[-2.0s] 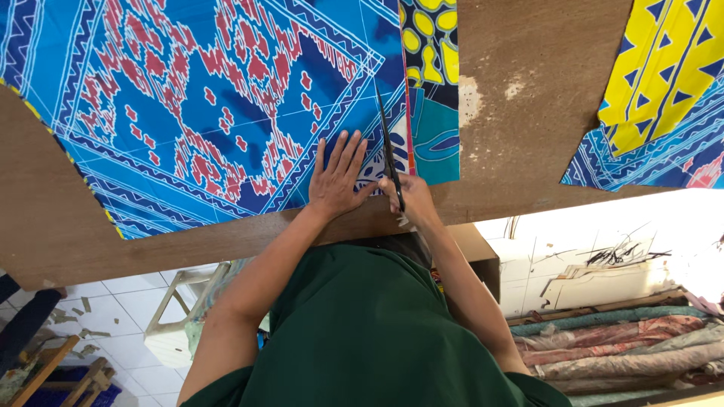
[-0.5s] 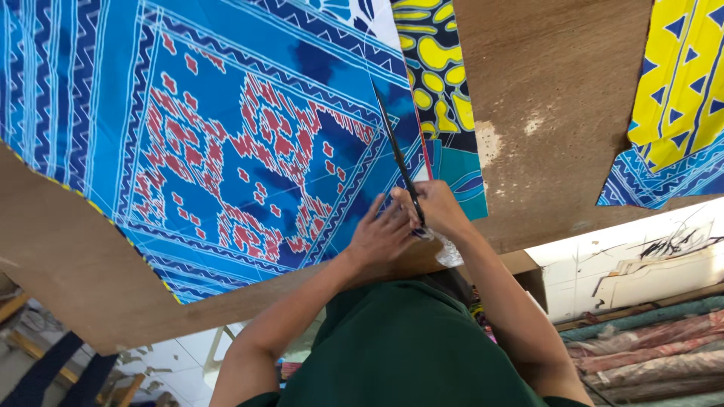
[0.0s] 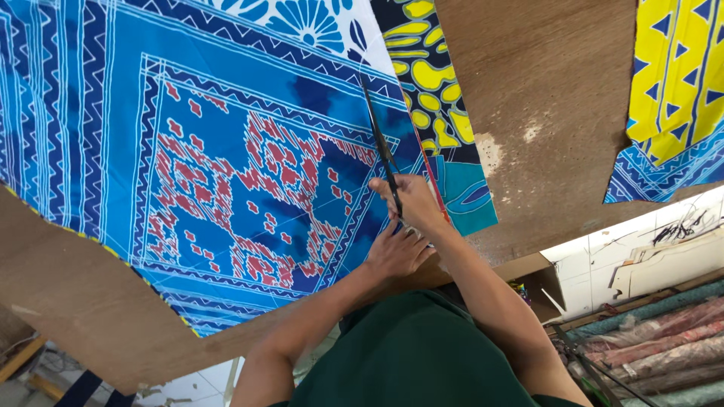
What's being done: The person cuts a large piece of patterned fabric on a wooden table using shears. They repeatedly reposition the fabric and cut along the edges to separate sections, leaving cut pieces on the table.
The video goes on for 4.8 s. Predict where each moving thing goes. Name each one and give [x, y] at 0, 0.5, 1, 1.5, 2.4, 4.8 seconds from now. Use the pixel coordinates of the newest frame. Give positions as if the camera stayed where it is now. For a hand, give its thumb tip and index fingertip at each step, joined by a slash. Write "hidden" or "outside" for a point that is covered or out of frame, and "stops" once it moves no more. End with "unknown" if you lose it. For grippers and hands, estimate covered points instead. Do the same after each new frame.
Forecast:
black fabric shears: [385, 158] [370, 145] [353, 125] [341, 109] [341, 99] [383, 36]
left hand: [431, 250]/[430, 233] [426, 250]/[439, 220] [433, 255]/[442, 221] [432, 249]/[442, 222] [434, 255]/[443, 222] outside
right hand: [373, 182]/[389, 200] [355, 167]/[368, 186] [334, 147]/[342, 174] [315, 130]/[315, 157] [321, 119]/[312, 148] [372, 62]/[393, 95]

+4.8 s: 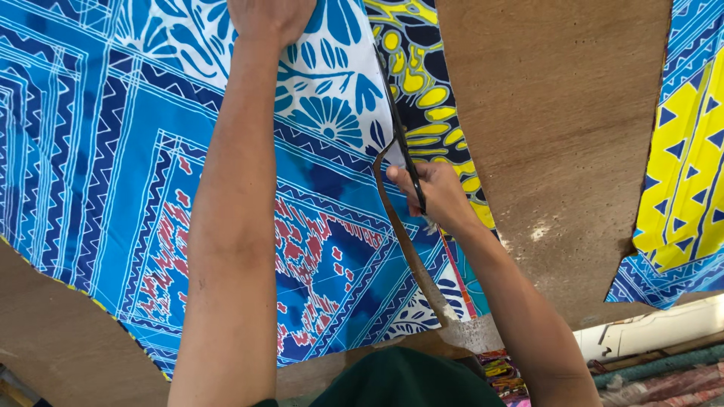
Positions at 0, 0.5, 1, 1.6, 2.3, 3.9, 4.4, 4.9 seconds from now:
black fabric shears: [402, 141] [391, 107] [382, 68] [374, 38] outside hidden hidden [556, 89]
yellow and black fabric strip: [430, 113] [430, 113] [430, 113] [430, 113] [430, 113] [430, 113] [430, 113] [454, 175]
right hand: [389, 168]/[406, 195] [376, 125]/[393, 154] [362, 88]/[381, 118] [351, 47]/[374, 83] outside/[358, 24] unknown

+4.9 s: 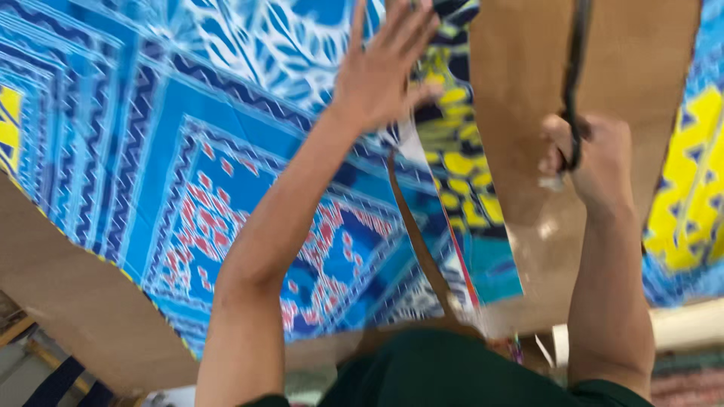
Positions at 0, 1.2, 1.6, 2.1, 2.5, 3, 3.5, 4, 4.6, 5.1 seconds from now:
black fabric shears: [572, 85] [497, 330] [467, 362] [501, 271] [491, 278] [495, 267] [472, 279] [467, 283] [430, 298] [412, 313]
yellow and black fabric strip: [462, 170] [311, 377] [305, 378] stops
left hand: [436, 99]/[428, 34] outside/[318, 395] [403, 400]/[403, 388] [448, 344]/[453, 338] [461, 325]/[467, 302] [433, 305]/[447, 306] stops
right hand: [551, 121]/[554, 146] [484, 352]/[498, 356] [468, 389]/[494, 388] [522, 302]/[535, 288] [518, 301]/[524, 282] [526, 286]/[536, 267] [507, 303]/[518, 281] [495, 301]/[504, 287] [459, 315]/[473, 298] [437, 330]/[452, 314]

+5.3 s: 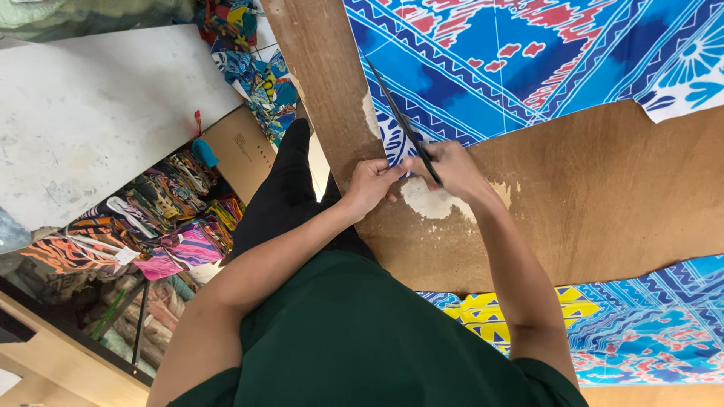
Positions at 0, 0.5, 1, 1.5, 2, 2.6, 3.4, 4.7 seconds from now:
black fabric shears: [407, 129] [402, 135] [383, 202] [312, 147] [317, 87] [315, 85] [337, 98] [404, 73]
large blue patterned fabric: [515, 66] [515, 66] [515, 66] [515, 66] [515, 66] outside outside outside
white and blue fabric scrap: [391, 136] [361, 126] hidden hidden hidden hidden hidden hidden
left hand: [405, 166]/[407, 176] [361, 168]/[367, 171] [223, 76]/[218, 63] [311, 37]/[320, 39] [359, 39]/[347, 51] [359, 40]/[346, 52] [363, 36]/[345, 47] [359, 34]/[352, 51]
right hand: [405, 163]/[420, 177] [402, 180]/[410, 180] [365, 231]/[371, 238] [281, 154]/[276, 163] [283, 95]/[266, 100] [283, 85]/[268, 97] [306, 112]/[302, 125] [391, 111]/[403, 127]

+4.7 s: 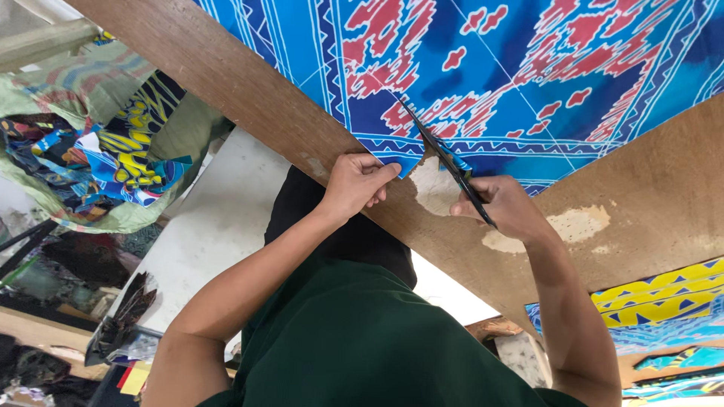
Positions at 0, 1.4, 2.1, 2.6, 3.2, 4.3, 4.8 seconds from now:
black fabric shears: [449, 164] [433, 190] [273, 149] [262, 127] [257, 117] [256, 51] [268, 28]
large blue patterned fabric: [475, 74] [489, 54] outside stops
left hand: [397, 167]/[396, 178] [383, 164]/[383, 176] [308, 34]/[358, 32] [319, 41]/[367, 52] [322, 42]/[375, 50] [316, 34]/[381, 34] [320, 39]/[379, 34]
right hand: [452, 210]/[468, 213] [439, 240]/[442, 237] [238, 175]/[244, 180] [218, 141]/[223, 156] [211, 125]/[210, 145] [201, 26]/[182, 34] outside

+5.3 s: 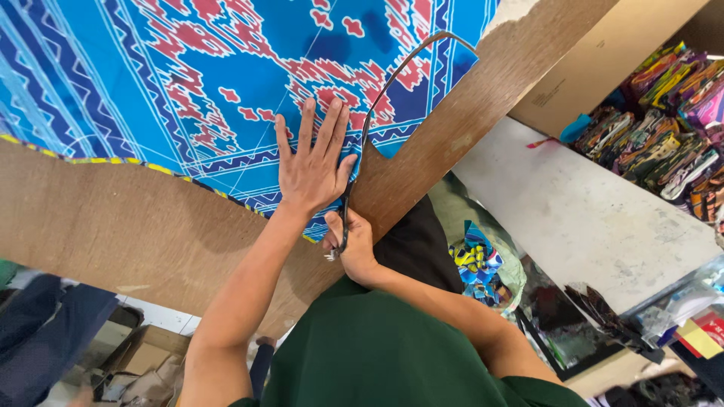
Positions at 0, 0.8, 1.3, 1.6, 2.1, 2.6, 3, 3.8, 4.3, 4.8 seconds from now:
black fabric shears: [347, 192] [469, 170] [461, 108] [442, 120] [429, 136] [423, 137] [395, 158] [353, 196] [379, 197] [434, 135]
narrow blue fabric scrap: hidden hidden hidden hidden hidden [343, 199] [344, 201] [340, 202] [356, 206] hidden
left hand: [354, 154]/[344, 109] [367, 145]/[348, 106] [420, 175]/[419, 168] [383, 178]/[389, 166] [375, 180]/[386, 174] [377, 182]/[385, 174] [382, 180]/[389, 173] [386, 177]/[393, 169] [414, 214]/[414, 207] [380, 242]/[364, 249]
right hand: [332, 217]/[331, 228] [475, 215]/[498, 214] [497, 127]/[509, 109] [474, 130]/[489, 102] [461, 150]/[477, 117] [459, 146]/[474, 122] [430, 169]/[446, 144] [381, 204]/[397, 184] [418, 203]/[422, 170] [474, 158]/[498, 127]

